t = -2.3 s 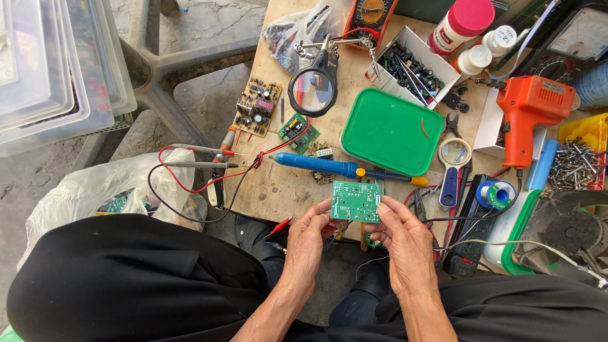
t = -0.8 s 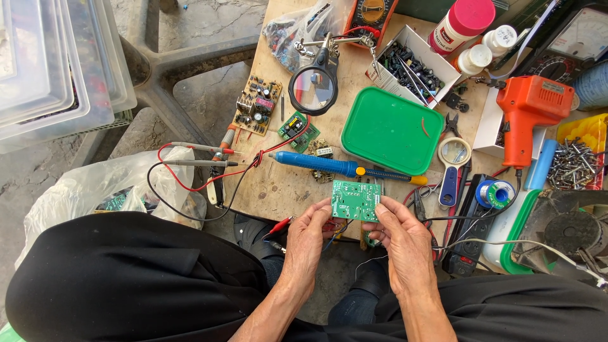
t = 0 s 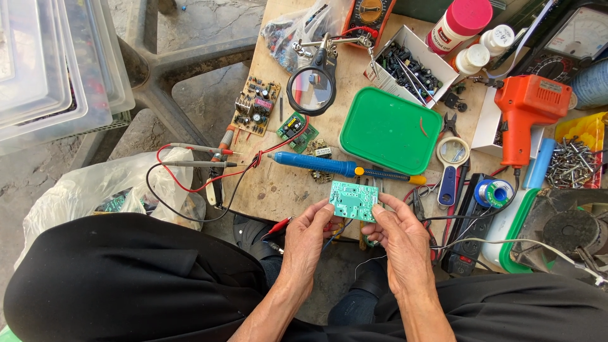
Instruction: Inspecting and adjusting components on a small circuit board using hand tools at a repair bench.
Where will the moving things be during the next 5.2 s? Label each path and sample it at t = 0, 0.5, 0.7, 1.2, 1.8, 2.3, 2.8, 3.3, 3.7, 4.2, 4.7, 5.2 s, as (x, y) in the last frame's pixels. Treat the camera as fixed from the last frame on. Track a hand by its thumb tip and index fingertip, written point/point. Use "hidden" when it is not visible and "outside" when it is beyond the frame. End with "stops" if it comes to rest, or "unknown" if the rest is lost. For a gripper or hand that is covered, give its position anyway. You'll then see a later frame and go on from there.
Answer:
small green circuit board with transformer and wire leads: (353, 201) (347, 197) (345, 193) (340, 190) (339, 189) (339, 195) (339, 198) (342, 200) (342, 202) (344, 195) (346, 187) (348, 182)
left hand: (328, 207)/(337, 198) (323, 201)/(327, 192) (333, 206)/(325, 184) (323, 188)/(326, 175) (325, 168)/(329, 170) (327, 164)/(328, 182) (327, 163)/(325, 184) (328, 163)/(327, 185) (329, 163)/(326, 186) (327, 169)/(328, 189) (327, 181)/(334, 184) (326, 196)/(320, 177)
right hand: (377, 207)/(376, 195) (368, 198)/(364, 185) (367, 192)/(363, 183) (362, 189)/(361, 182) (360, 177)/(357, 186) (361, 177)/(359, 192) (361, 180)/(359, 197) (362, 182)/(361, 200) (364, 184)/(362, 198) (368, 184)/(362, 195) (364, 192)/(364, 190) (366, 196)/(380, 173)

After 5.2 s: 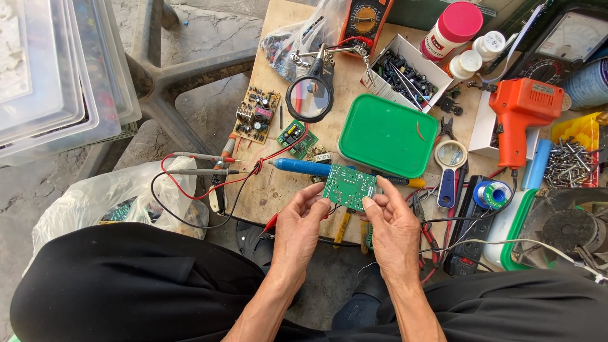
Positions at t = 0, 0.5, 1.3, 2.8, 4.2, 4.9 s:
small green circuit board with transformer and wire leads: (350, 188) (351, 191) (352, 201) (340, 208) (336, 208) (351, 205)
left hand: (327, 202)/(321, 184) (334, 202)/(331, 184) (334, 201)/(337, 185) (330, 191)/(323, 167) (315, 195)/(321, 180) (322, 200)/(323, 180)
right hand: (367, 201)/(381, 178) (369, 203)/(378, 179) (344, 219)/(344, 195) (350, 207)/(342, 196) (338, 218)/(345, 201) (339, 222)/(357, 188)

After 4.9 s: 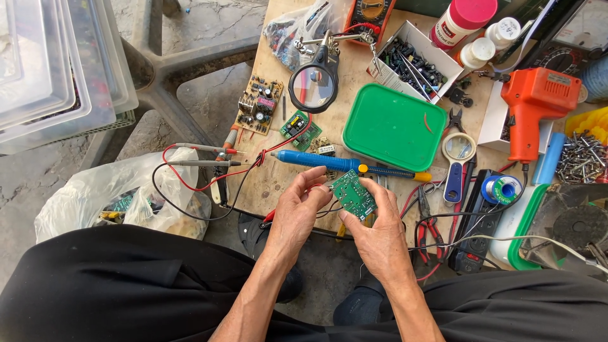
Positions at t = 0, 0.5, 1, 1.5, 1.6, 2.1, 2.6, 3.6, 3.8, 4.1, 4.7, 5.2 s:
left hand: (324, 190)/(326, 169) (330, 197)/(331, 174) (326, 193)/(332, 181) (326, 193)/(333, 186) (326, 193)/(332, 187) (324, 195)/(331, 190) (327, 199)/(336, 188) stops

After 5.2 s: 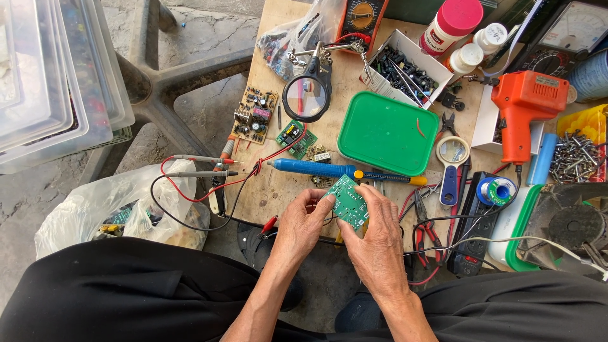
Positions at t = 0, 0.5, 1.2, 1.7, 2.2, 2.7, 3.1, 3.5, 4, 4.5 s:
small green circuit board with transformer and wire leads: (349, 201) (346, 200) (340, 208) (340, 209) (341, 210) (340, 212) (339, 220) stops
left hand: (331, 195)/(332, 198) (329, 193)/(330, 197) (326, 185)/(330, 180) (325, 187)/(330, 181) (325, 187)/(330, 182) (324, 185)/(328, 183) (324, 186)/(327, 184) (318, 182)/(326, 193) (315, 181)/(328, 189) (312, 181)/(328, 187)
right hand: (339, 221)/(355, 187) (339, 221)/(344, 202) (359, 203)/(347, 202) (358, 203)/(347, 205) (358, 203)/(348, 203) (356, 204)/(348, 201) (358, 201)/(344, 207) (359, 202)/(347, 207) stops

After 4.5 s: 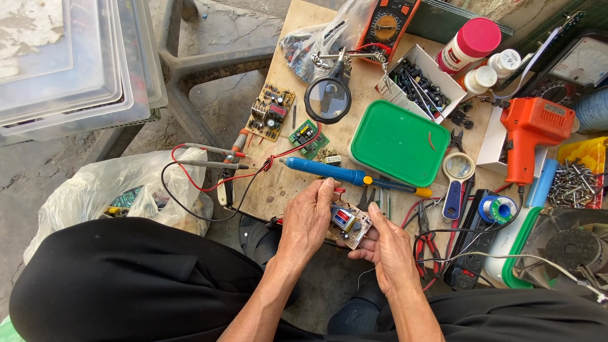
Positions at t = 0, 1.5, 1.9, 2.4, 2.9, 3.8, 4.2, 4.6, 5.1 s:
small green circuit board with transformer and wire leads: (349, 223) (350, 223) (349, 223) (349, 223) (342, 218) (355, 212) (346, 202) stops
left hand: (329, 181)/(341, 189) (335, 182)/(347, 193) (335, 182)/(347, 193) (335, 181)/(347, 192) (327, 178)/(343, 193) (332, 199)/(339, 196) (324, 197)/(327, 191) (331, 198)/(330, 199) (332, 203)/(331, 205)
right hand: (369, 207)/(357, 214) (371, 206)/(353, 213) (371, 206)/(353, 212) (371, 206)/(354, 213) (362, 207)/(346, 211) (381, 200)/(359, 203) (376, 207)/(376, 190) (366, 213)/(368, 199) (369, 213)/(369, 203)

